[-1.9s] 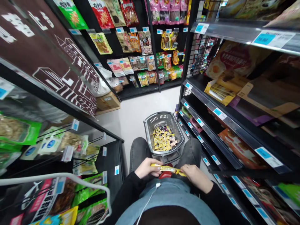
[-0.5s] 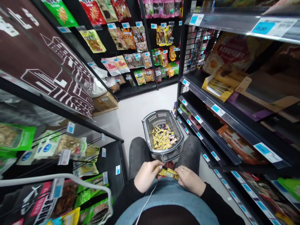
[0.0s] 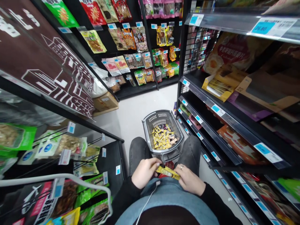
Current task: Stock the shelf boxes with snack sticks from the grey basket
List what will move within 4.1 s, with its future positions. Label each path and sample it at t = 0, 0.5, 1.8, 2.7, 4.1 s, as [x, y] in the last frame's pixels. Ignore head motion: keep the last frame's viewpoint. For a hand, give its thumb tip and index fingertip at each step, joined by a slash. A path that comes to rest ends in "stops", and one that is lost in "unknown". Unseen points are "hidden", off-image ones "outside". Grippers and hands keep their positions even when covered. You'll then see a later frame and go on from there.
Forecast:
yellow snack stick: [168, 172] [165, 169] [170, 176] [172, 141] [168, 153]
left hand: [160, 163]/[163, 166] [160, 171]/[162, 162] [164, 176]/[167, 174] [172, 147]/[171, 145] [163, 139]/[162, 139]
right hand: [182, 177]/[173, 174] [174, 168]/[170, 168] [177, 173]/[170, 171] [177, 144]/[178, 151] [166, 147]/[165, 140]

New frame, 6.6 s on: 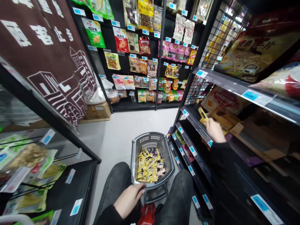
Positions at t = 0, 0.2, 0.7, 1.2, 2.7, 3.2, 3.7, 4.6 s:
yellow snack stick: [204, 117] [168, 158] [158, 175] [158, 177] [159, 187] [159, 182] [153, 175] [151, 182]
left hand: [143, 189]/[147, 186] [154, 174]/[156, 165] [159, 179]/[157, 183] [160, 183]/[161, 188] [160, 178]/[162, 180] [158, 173]/[159, 174] [147, 172]/[148, 172] [139, 170]/[137, 170]
right hand: [206, 123]/[205, 124] [172, 157]/[167, 158] [162, 188]/[160, 179] [164, 188]/[161, 182] [163, 184]/[161, 187] [162, 194]/[162, 182] [163, 190]/[159, 182] [165, 200]/[165, 182]

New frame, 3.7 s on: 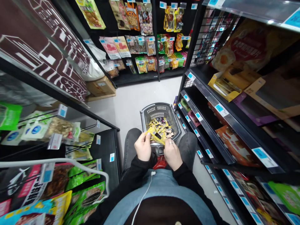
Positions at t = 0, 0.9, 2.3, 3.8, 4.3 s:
yellow snack stick: [157, 136] [156, 140] [172, 153] [168, 159] [171, 152]
left hand: [150, 133]/[152, 133] [143, 132]/[142, 132] [164, 160]/[167, 150] [173, 166]/[174, 159] [170, 170]/[172, 162]
right hand: [167, 146]/[164, 141] [169, 152]/[168, 140] [185, 148]/[181, 148] [176, 138]/[173, 136] [178, 131]/[176, 128]

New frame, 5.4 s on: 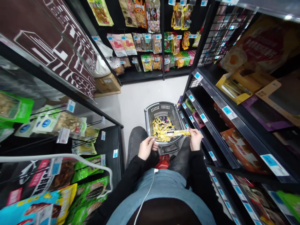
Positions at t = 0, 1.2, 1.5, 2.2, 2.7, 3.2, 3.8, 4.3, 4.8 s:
yellow snack stick: hidden hidden [212, 91] [192, 139] [182, 136] [178, 137] [178, 144] [171, 138] [168, 137]
left hand: [157, 139]/[157, 140] [155, 150]/[158, 150] [166, 142]/[168, 139] [185, 149]/[186, 145] [180, 139]/[178, 131] [180, 141]/[181, 145] [179, 146]/[179, 152] [170, 135]/[171, 137] [165, 134]/[166, 134]
right hand: [188, 129]/[189, 131] [236, 82]/[240, 80] [212, 93]/[209, 95] [189, 139]/[191, 136] [185, 142]/[181, 133] [181, 143]/[182, 135] [182, 142]/[181, 143] [179, 151]/[177, 139] [180, 148]/[176, 145]

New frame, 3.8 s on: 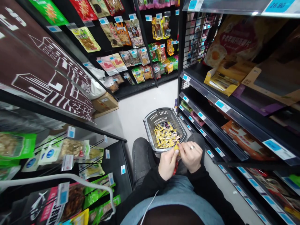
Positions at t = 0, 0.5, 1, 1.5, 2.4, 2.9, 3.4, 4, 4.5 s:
yellow snack stick: [176, 148] [169, 144] [167, 143] [162, 143] [172, 152] [176, 153] [177, 157] [177, 166] [175, 157]
left hand: [177, 150]/[179, 156] [166, 141]/[169, 143] [161, 141]/[163, 141] [149, 138]/[150, 137] [161, 153]/[161, 152] [169, 157]/[171, 155] [171, 159]/[169, 159] [180, 170]/[181, 165] [180, 172]/[180, 158]
right hand: [179, 145]/[179, 146] [180, 154]/[176, 143] [181, 151]/[176, 149] [175, 154]/[175, 142] [190, 148]/[187, 147] [184, 152]/[183, 148] [181, 153]/[182, 155] [181, 142]/[180, 141] [176, 134]/[176, 137]

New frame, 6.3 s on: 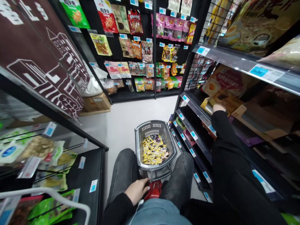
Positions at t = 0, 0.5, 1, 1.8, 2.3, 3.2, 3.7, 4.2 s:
yellow snack stick: hidden [198, 122] [176, 155] [163, 162] [165, 164] [159, 159] [156, 159] [159, 168]
left hand: [148, 188]/[151, 181] [163, 169]/[166, 161] [171, 167]/[169, 165] [164, 165]/[164, 169] [166, 168]/[165, 172] [154, 156]/[155, 159] [147, 152]/[148, 154] [147, 168]/[147, 158]
right hand: [215, 102]/[214, 104] [197, 120]/[190, 121] [176, 154]/[177, 150] [166, 168]/[166, 156] [168, 168]/[167, 165] [167, 172]/[165, 163] [169, 174]/[162, 162] [179, 169]/[175, 166]

